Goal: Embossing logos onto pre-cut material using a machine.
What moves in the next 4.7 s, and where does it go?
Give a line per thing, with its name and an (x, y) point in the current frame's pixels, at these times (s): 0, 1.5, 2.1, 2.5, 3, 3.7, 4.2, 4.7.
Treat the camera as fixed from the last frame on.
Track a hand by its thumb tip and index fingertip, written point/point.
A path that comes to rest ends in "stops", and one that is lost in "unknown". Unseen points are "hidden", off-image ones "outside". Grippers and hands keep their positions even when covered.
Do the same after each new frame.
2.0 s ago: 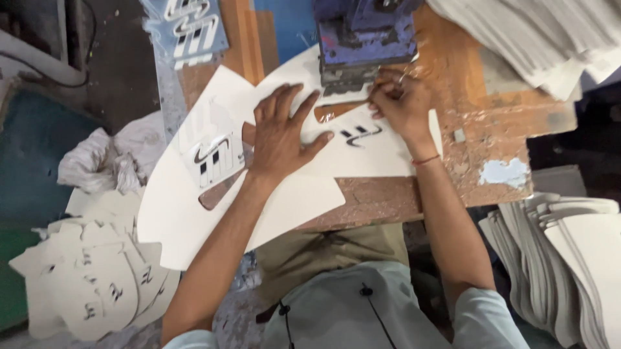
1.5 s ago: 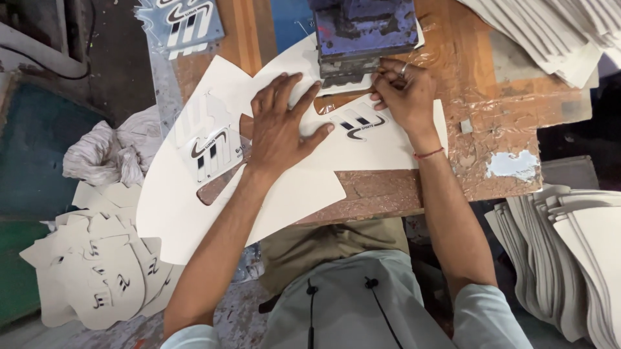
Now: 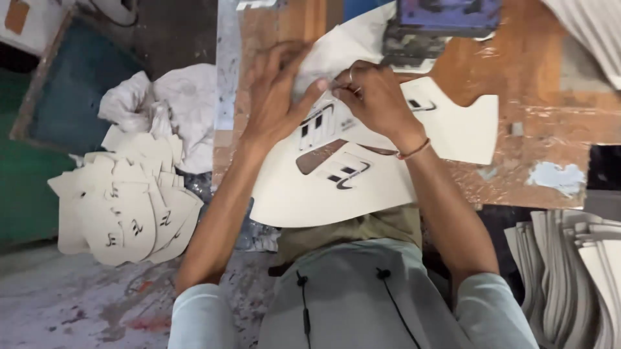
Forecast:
white shoe upper cutout: (296, 189) (113, 212) (113, 212) (113, 212) (113, 212) (113, 212) hidden hidden
white shoe upper cutout: (432, 116) (399, 106) (376, 109) (333, 157) (301, 191) (290, 166) hidden hidden
clear logo transfer film: hidden hidden (416, 60) (416, 60) (314, 125) (453, 154) (522, 128) (522, 128)
right hand: (334, 98)/(334, 91) (476, 169)/(478, 163) (459, 153)/(465, 149) (442, 161)/(448, 154) (330, 102)/(324, 70) (456, 169)/(458, 162) unknown

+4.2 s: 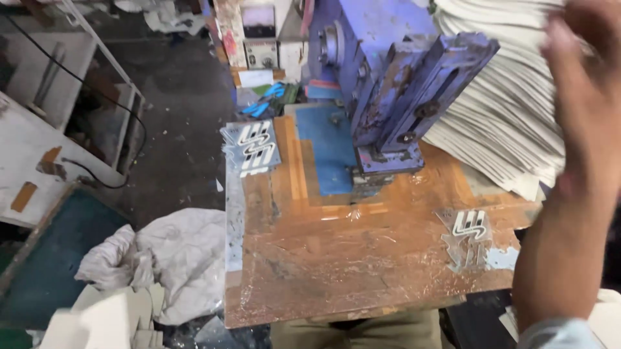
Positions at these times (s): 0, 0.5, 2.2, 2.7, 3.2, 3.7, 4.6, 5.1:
white shoe upper cutout: hidden outside hidden outside (573, 230) (364, 285) (354, 248) (356, 247)
clear logo transfer film: (468, 238) (468, 238) (491, 262) (509, 269) (509, 266) (509, 266) (527, 259) (564, 288)
right hand: (554, 38)/(568, 11) outside outside outside (585, 248)/(615, 217) (427, 283)/(431, 250) (443, 264)/(472, 232) (572, 280)/(570, 280)

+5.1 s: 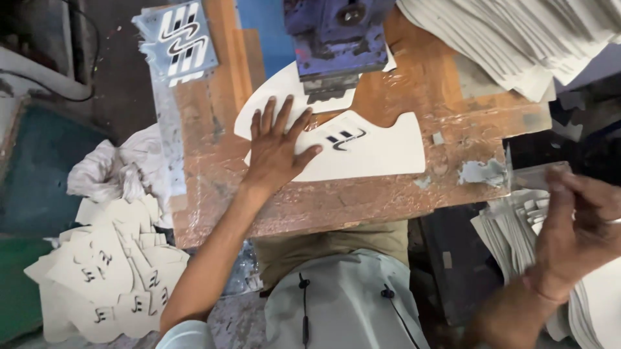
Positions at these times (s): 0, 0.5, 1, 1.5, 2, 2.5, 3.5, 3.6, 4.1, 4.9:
white shoe upper cutout: (315, 145) (326, 134) (317, 140) (296, 148) (301, 152) (313, 147) (305, 148) (307, 149) (311, 148) (320, 147)
clear logo transfer film: (534, 184) (511, 168) (589, 167) (268, 151) (273, 150) (305, 131) (331, 96) stops
left hand: (321, 149)/(309, 111) (331, 147)/(322, 111) (319, 145)/(309, 109) (325, 152)/(306, 106) (328, 162)/(305, 107) (330, 167)/(302, 104) (322, 149)/(296, 99) stops
right hand: (549, 174)/(546, 174) (493, 159)/(507, 157) (582, 196)/(580, 182) (318, 129)/(314, 118) (292, 135)/(297, 116) (335, 114)/(332, 108) (356, 93)/(357, 85) stops

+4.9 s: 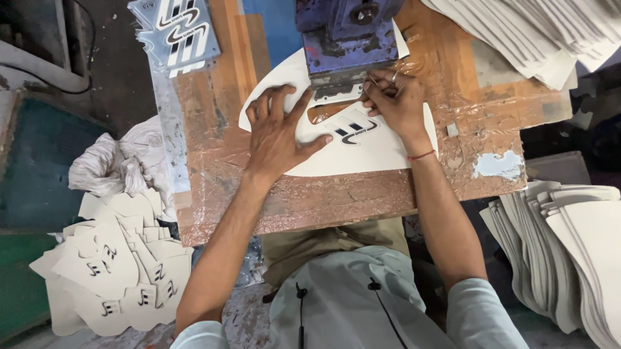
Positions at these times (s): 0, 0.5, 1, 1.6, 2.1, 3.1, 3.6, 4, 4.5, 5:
white shoe upper cutout: (330, 145) (300, 143) (295, 139) (297, 143) (316, 140) (318, 142) (211, 200) (208, 208) (189, 228) (189, 228)
white shoe upper cutout: hidden hidden hidden hidden hidden hidden hidden hidden (331, 172) (343, 160)
clear logo transfer film: (338, 92) (205, 165) stops
clear logo transfer film: hidden (165, 26) (164, 24) (142, 35) (463, 125) (464, 129) (499, 138) stops
left hand: (332, 142)/(307, 93) (270, 154)/(240, 115) (185, 70)/(187, 59) (178, 92)/(175, 77) (339, 196)/(335, 169) (297, 69)/(285, 53) (179, 165)/(161, 166) (253, 157)/(226, 121) (275, 125)/(286, 102) (334, 134)/(310, 77)
right hand: (367, 85)/(366, 75) (410, 147)/(410, 139) (410, 147)/(412, 141) (412, 151)/(408, 145) (473, 136)/(478, 122) (491, 123)/(498, 110) unknown

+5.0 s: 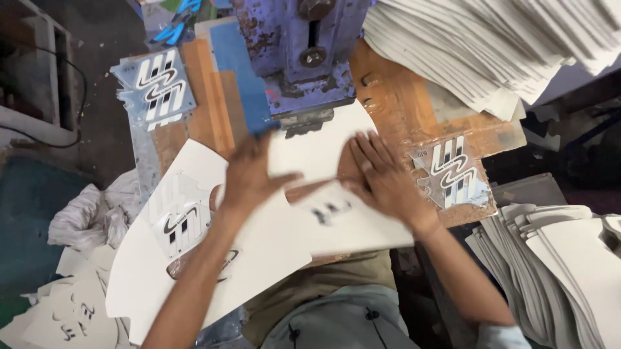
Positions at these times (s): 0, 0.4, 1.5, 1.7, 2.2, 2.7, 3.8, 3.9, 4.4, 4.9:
white shoe upper cutout: (310, 199) (292, 184) (293, 164) (294, 177) (293, 179) (288, 182) (292, 180) (291, 183) (295, 177) (277, 175)
clear logo transfer film: (452, 172) (452, 172) (277, 175) (299, 129) (299, 129) (298, 128) (299, 130) stops
left hand: (301, 174)/(274, 124) (295, 144)/(271, 106) (287, 173)/(279, 137) (295, 178)/(283, 141) (292, 179)/(277, 143) (288, 165)/(266, 131) (289, 158)/(271, 126) (289, 159)/(270, 125) (290, 159)/(271, 125) (185, 189)/(145, 166)
right hand: (344, 182)/(355, 139) (343, 125)/(356, 100) (316, 175)/(307, 158) (339, 103)/(338, 81) (343, 97)/(342, 81) (323, 130)/(328, 117) (325, 127)/(329, 113) (324, 128)/(328, 114) (325, 128)/(328, 114) (361, 167)/(359, 154)

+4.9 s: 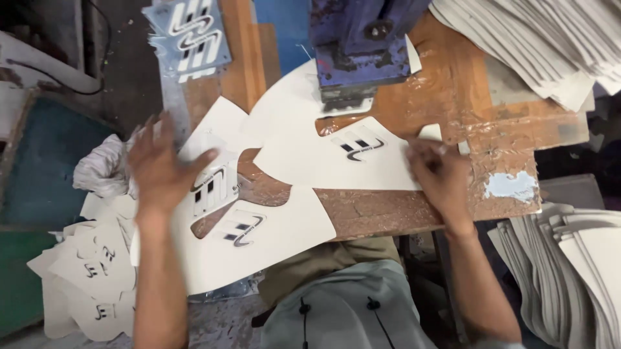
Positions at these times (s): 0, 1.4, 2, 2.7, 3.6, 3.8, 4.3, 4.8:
white shoe upper cutout: (199, 247) (191, 256) (83, 290) stops
white shoe upper cutout: (315, 150) (318, 155) (321, 153) (322, 148) (311, 142) (328, 149) (275, 154) (226, 223)
clear logo transfer film: (194, 37) (194, 37) (194, 37) (200, 33) (354, 171) (450, 159) (507, 167) (507, 167)
left hand: (220, 154)/(182, 126) (169, 223)/(139, 187) (202, 82)/(149, 41) (194, 54)/(198, 40) (345, 223)/(360, 208) (309, 113)/(293, 82) (248, 84)/(234, 88) (202, 162)/(148, 136)
right hand: (407, 151)/(407, 137) (342, 313)/(333, 300) (394, 186)/(394, 177) (394, 180)/(398, 177) (367, 181)/(362, 169) (453, 170)/(455, 167) unknown

